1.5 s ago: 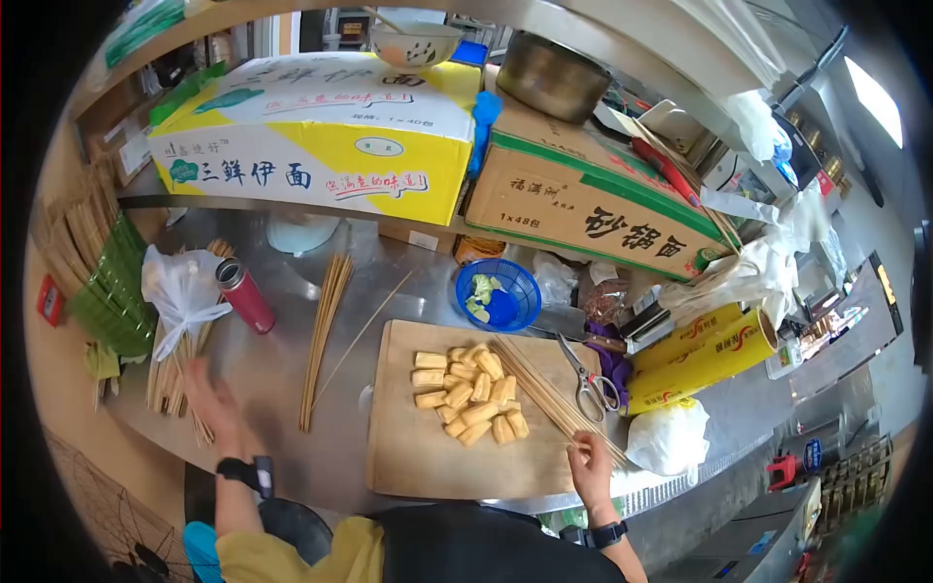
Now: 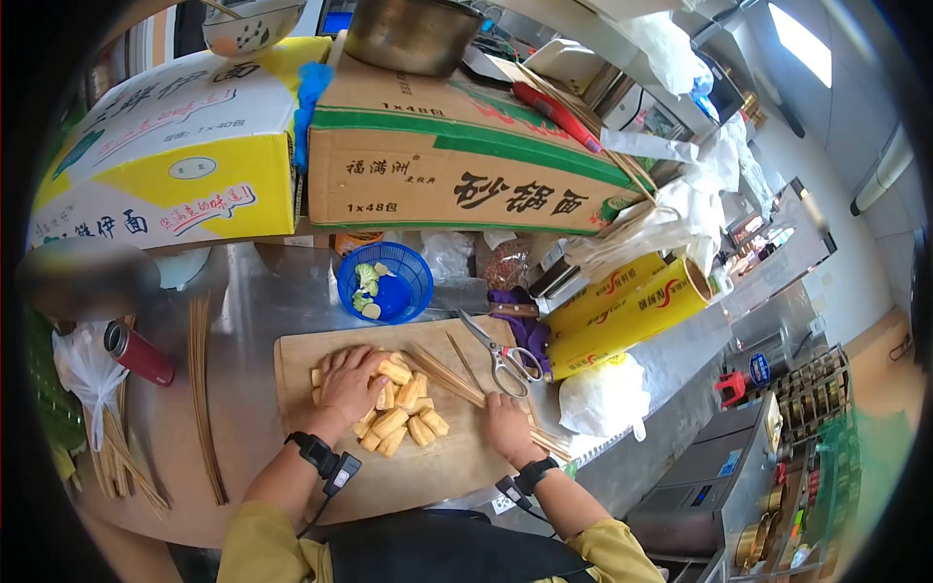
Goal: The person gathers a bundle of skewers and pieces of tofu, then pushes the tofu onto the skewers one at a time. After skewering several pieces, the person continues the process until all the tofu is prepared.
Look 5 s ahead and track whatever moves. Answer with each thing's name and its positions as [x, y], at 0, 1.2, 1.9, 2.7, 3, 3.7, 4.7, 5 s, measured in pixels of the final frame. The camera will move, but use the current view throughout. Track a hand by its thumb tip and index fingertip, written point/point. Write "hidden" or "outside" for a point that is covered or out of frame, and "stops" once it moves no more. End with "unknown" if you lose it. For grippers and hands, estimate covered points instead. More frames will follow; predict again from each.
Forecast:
bundle of bamboo skewers: [474, 396] hidden [433, 465] [597, 408] [511, 383] [396, 447] [494, 356] [536, 420]
thin bundle of bamboo skewers: [201, 396] [201, 396] [201, 396] [231, 370] [275, 439] hidden hidden hidden

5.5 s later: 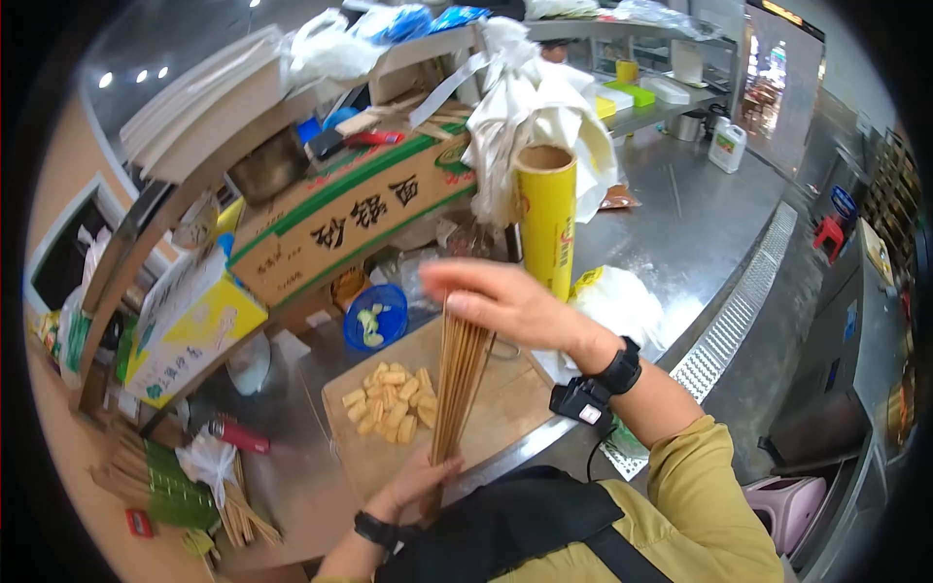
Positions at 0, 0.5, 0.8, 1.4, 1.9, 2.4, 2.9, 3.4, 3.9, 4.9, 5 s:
bundle of bamboo skewers: [455, 394] [332, 354] [323, 372] [287, 428] [304, 397] [343, 375] [336, 370] [303, 390] [268, 416] [351, 411] [346, 442]
left hand: [461, 460]/[456, 464] [357, 355]/[368, 371] [345, 368]/[356, 385] [273, 408]/[286, 416] [348, 432]/[350, 421] [387, 412]/[388, 412] [376, 412]/[378, 413] [346, 420]/[351, 424] [300, 423]/[309, 432] [418, 470]/[407, 461] [429, 473]/[418, 460]
right hand: [456, 294]/[435, 272] [440, 411]/[419, 393] [439, 455]/[423, 447] [447, 508]/[442, 500] [385, 413]/[384, 412] [406, 412]/[409, 411] [386, 411]/[375, 388] [380, 402]/[355, 402] [379, 489]/[363, 456] [437, 444]/[445, 433] [444, 448]/[451, 434]

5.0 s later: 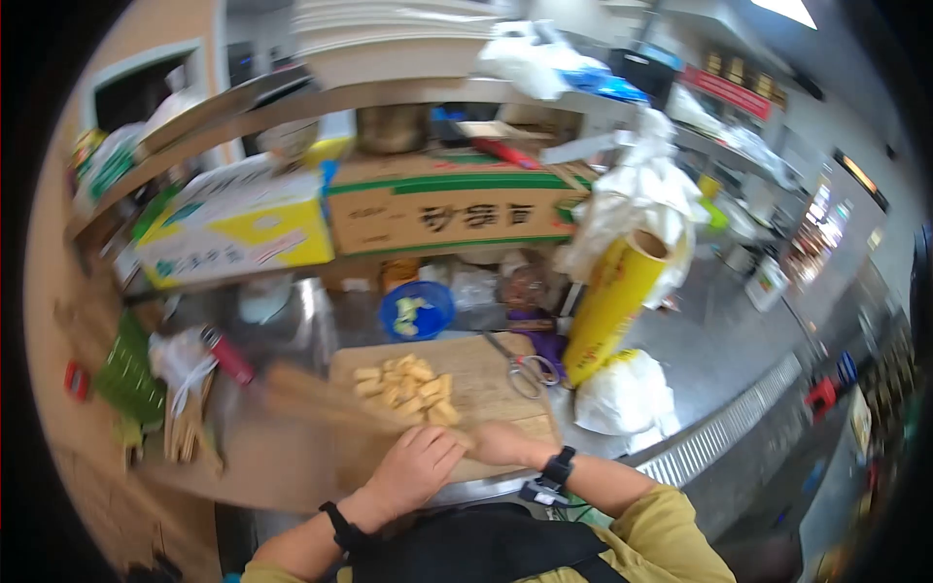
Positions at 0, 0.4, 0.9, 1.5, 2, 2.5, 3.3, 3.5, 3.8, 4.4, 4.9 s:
bundle of bamboo skewers: [372, 414] [475, 458] [476, 431] [479, 384] [447, 406] [438, 416] [334, 445] [331, 446] [324, 445] [384, 432] [315, 379]
left hand: [453, 472]/[450, 457] [488, 469]/[483, 447] [495, 464]/[505, 447] [488, 419]/[493, 392] [469, 421]/[468, 383] [440, 429]/[442, 394] [429, 445]/[435, 427] [417, 452]/[422, 436] [389, 440]/[397, 416] [393, 445]/[396, 401] [420, 449]/[428, 437]
right hand: [461, 455]/[467, 444] [496, 460]/[496, 451] [502, 471]/[496, 454] [536, 388]/[520, 394] [493, 451]/[466, 433] [480, 448]/[463, 432] [458, 448]/[443, 420] [449, 435]/[441, 415] [445, 425]/[452, 423] [413, 475]/[405, 466] [420, 449]/[410, 421]

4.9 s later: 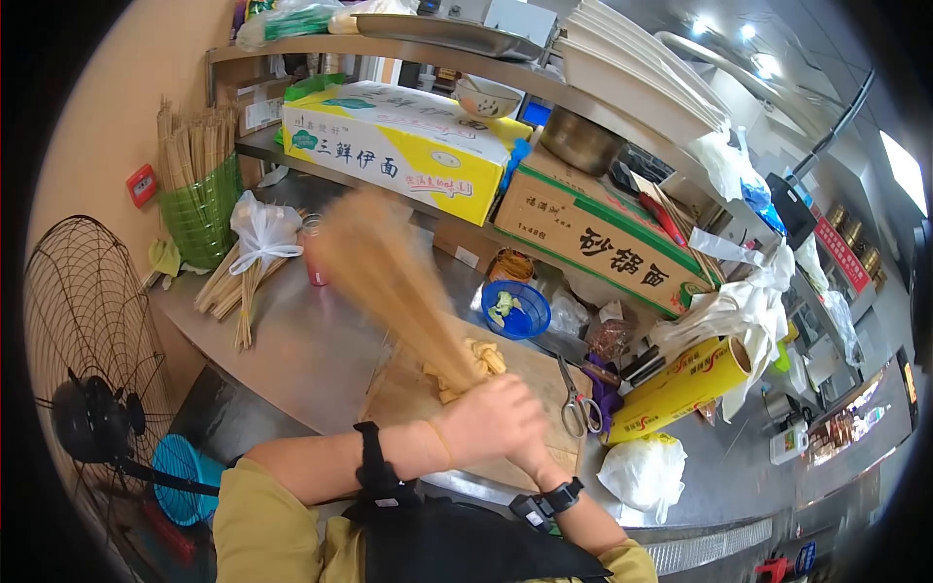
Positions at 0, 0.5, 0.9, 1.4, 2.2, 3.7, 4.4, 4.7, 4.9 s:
bundle of bamboo skewers: [423, 321] [564, 363] [413, 359] [312, 321] [292, 269] [300, 403] stops
skewer bunch wrapped in a white plastic bag: [264, 240] [264, 240] [264, 240] [264, 240] [264, 240] [245, 290] [315, 454] hidden hidden
left hand: [517, 431]/[529, 424] [445, 415]/[448, 377] [358, 403]/[352, 387] [288, 390]/[278, 384] [292, 318]/[288, 293] [268, 411]/[272, 416] outside unknown
right hand: [483, 430]/[487, 403] [495, 376]/[500, 372] [448, 405]/[448, 398] [541, 437]/[543, 433] [541, 441]/[543, 439] [380, 461]/[351, 445] [331, 567]/[279, 548] unknown

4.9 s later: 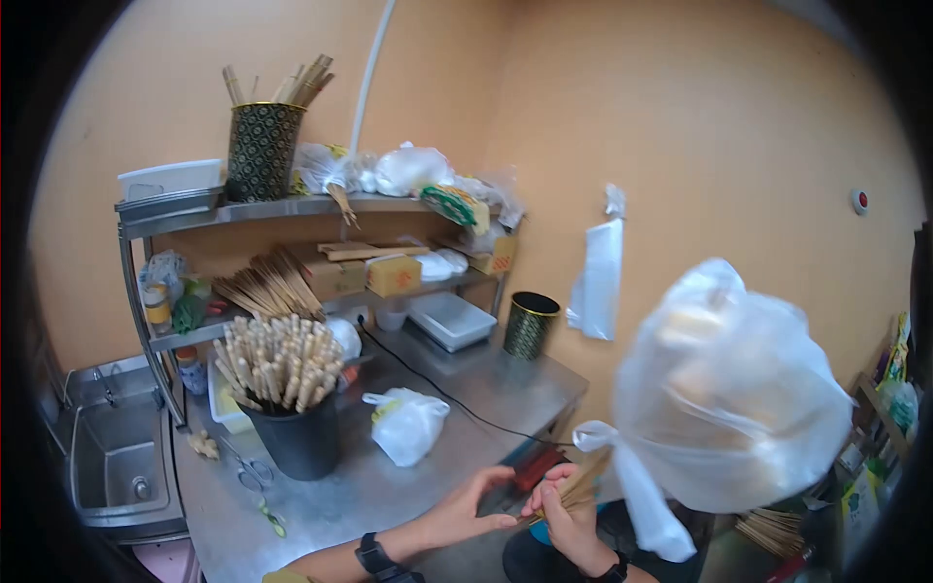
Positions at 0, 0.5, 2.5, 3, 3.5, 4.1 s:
skewer bunch wrapped in a white plastic bag: [707, 408] [311, 312] [388, 154] hidden hidden hidden
left hand: [523, 523]/[523, 481] [356, 348]/[356, 349] unknown
right hand: [544, 493]/[546, 481] [378, 440]/[366, 428] unknown

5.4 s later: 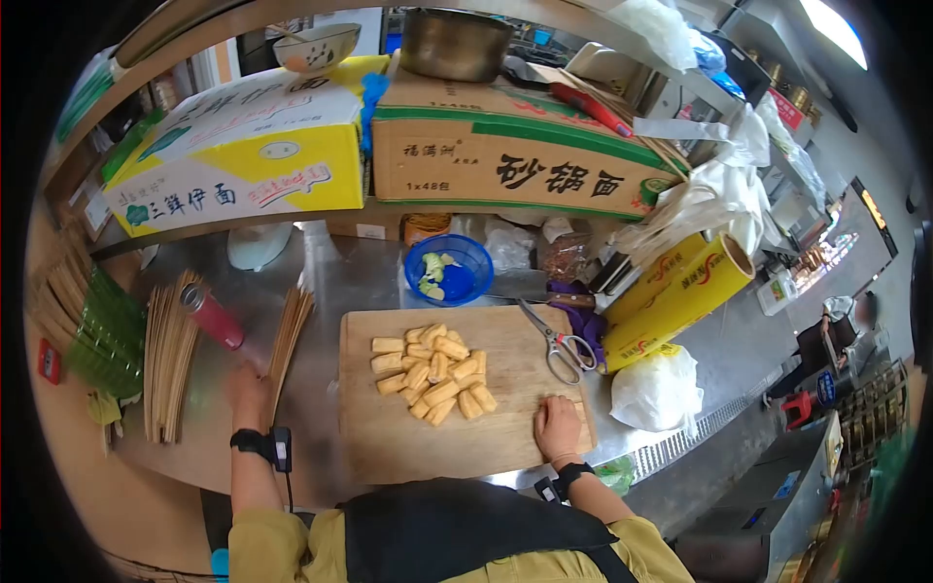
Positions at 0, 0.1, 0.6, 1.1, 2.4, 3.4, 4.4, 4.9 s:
bundle of bamboo skewers: [286, 350] [286, 350] [262, 343] [268, 322] [581, 399] [638, 442] [510, 446] [508, 431]
piece of fried tofu: [386, 345] [386, 345] [386, 345] [386, 345] [387, 344] [407, 368] [457, 444] [471, 416]
left hand: [264, 376]/[254, 369] [273, 376]/[260, 365] [279, 378]/[263, 366] [265, 367]/[257, 340] [388, 367]/[386, 342] [407, 376]/[416, 364] [464, 447]/[476, 442] [483, 420]/[495, 419]
right hand: [543, 409]/[546, 405] [543, 409]/[547, 405] [543, 410]/[546, 406] [545, 409]/[548, 405] [563, 422]/[561, 424] [635, 464]/[633, 457] [537, 493]/[529, 475] [543, 487]/[533, 464]

